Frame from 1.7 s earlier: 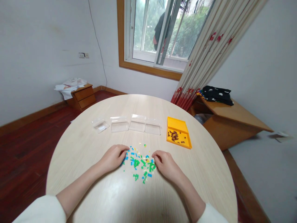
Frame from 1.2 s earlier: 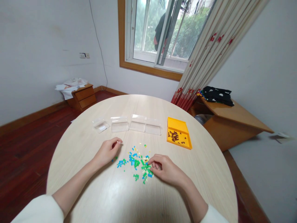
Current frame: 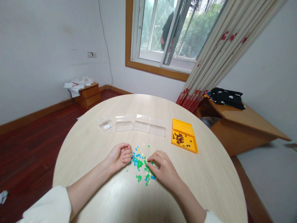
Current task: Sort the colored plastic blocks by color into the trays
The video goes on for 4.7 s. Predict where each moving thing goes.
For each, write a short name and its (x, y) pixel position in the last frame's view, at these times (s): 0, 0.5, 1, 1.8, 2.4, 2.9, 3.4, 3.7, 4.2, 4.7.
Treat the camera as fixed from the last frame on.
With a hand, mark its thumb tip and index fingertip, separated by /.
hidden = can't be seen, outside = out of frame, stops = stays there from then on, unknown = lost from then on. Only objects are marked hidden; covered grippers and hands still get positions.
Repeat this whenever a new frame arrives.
bunch of green plastic blocks: (140, 164) (140, 164) (130, 157) (125, 150) (126, 151) (127, 154) (135, 165) (132, 161) (128, 158) (134, 165)
left hand: (131, 145)/(126, 149) (132, 146)/(130, 150) (133, 148)/(137, 151) (129, 146)/(124, 150) (130, 147)/(125, 151) (132, 149)/(129, 151) (138, 154)/(145, 163) (137, 153)/(136, 157) (133, 150)/(137, 153) (137, 152)/(143, 159)
right hand: (149, 162)/(147, 162) (149, 164)/(146, 164) (150, 157)/(149, 158) (139, 169)/(134, 164) (143, 167)/(141, 167) (144, 163)/(144, 163) (146, 160)/(146, 158) (148, 158)/(146, 158) (148, 167)/(143, 167) (146, 163)/(141, 159)

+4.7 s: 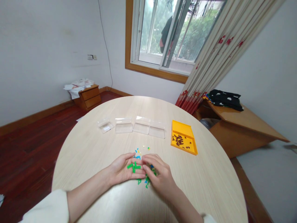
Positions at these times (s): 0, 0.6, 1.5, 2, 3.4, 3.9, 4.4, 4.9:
bunch of green plastic blocks: (134, 167) (125, 157) (124, 157) (124, 157) (121, 153) stops
left hand: (137, 154)/(143, 161) (130, 150)/(128, 151) (129, 148)/(128, 151) (129, 149)/(128, 151) (128, 148)/(123, 150) stops
right hand: (146, 165)/(141, 161) (141, 171)/(139, 174) (146, 173)/(146, 174) (148, 162)/(147, 165) (152, 156)/(149, 156) (151, 159)/(148, 159) (146, 160)/(144, 161) (150, 153)/(150, 154)

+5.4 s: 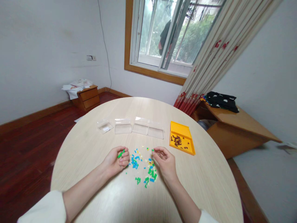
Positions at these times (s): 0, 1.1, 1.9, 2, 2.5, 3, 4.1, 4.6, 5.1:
small green plastic block: (147, 149) (147, 149) (147, 149) (147, 149) (147, 149) hidden (147, 149) (150, 143) (150, 143)
left hand: (127, 149)/(123, 151) (126, 149)/(122, 149) (125, 146)/(131, 145) (125, 146)/(130, 145) (125, 146)/(131, 146) (127, 147)/(136, 148) (123, 145)/(120, 146) stops
right hand: (152, 152)/(154, 150) (140, 148)/(137, 144) (149, 139)/(149, 137) (149, 140)/(149, 136) (147, 141)/(149, 137) (138, 147)/(137, 148) (148, 149)/(148, 150) (150, 143)/(149, 144) (150, 144)/(149, 142)

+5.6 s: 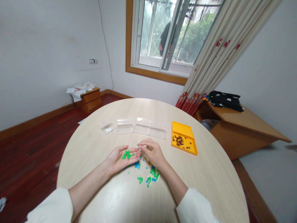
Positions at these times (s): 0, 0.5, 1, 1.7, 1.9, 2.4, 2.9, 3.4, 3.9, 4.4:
bunch of green plastic blocks: (127, 155) (116, 149) (117, 149) (117, 149) (117, 150) (127, 154) (114, 149) stops
left hand: (130, 148)/(137, 148) (123, 142)/(117, 146) (123, 143)/(117, 146) (123, 143)/(117, 147) (123, 143)/(118, 147) (129, 146)/(136, 148) (120, 140)/(114, 146) stops
right hand: (140, 145)/(137, 146) (139, 157)/(139, 155) (138, 163)/(134, 161) (146, 145)/(143, 140) (147, 143)/(145, 137) (139, 148)/(136, 147) (137, 151)/(135, 152) (130, 166)/(125, 165) (132, 157)/(130, 160) (141, 145)/(140, 144)

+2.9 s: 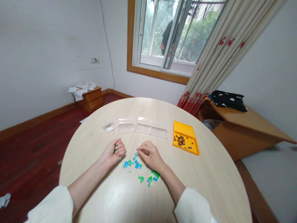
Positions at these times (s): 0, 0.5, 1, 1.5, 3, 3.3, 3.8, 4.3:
bunch of green plastic blocks: (116, 148) (114, 148) (115, 148) (115, 148) (109, 145) (109, 145) (109, 145) (122, 150)
left hand: (122, 139)/(115, 145) (121, 140)/(114, 145) (122, 140)/(115, 145) (122, 140)/(114, 145) (114, 136)/(108, 141) (115, 136)/(108, 141) (115, 137)/(108, 142) (125, 143)/(129, 142)
right hand: (138, 151)/(136, 151) (131, 165)/(127, 164) (133, 156)/(131, 159) (143, 144)/(141, 144) (124, 164)/(119, 162) (125, 165)/(121, 164) (145, 140)/(143, 137) (144, 142)/(143, 138)

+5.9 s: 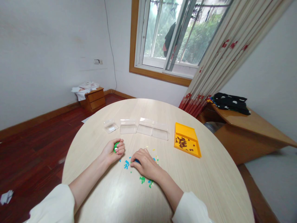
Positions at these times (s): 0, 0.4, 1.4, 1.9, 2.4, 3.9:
bunch of green plastic blocks: (116, 146) (116, 147) (118, 147) (128, 153) (116, 144) (133, 151)
left hand: (123, 140)/(119, 141) (123, 140)/(119, 141) (124, 140)/(121, 141) (131, 146)/(135, 147) (122, 138)/(118, 141) (135, 141)/(143, 144)
right hand: (130, 165)/(130, 165) (156, 138)/(156, 138) (146, 143)/(148, 142) (137, 149)/(136, 148) (161, 151)/(159, 151) (169, 147)/(169, 149)

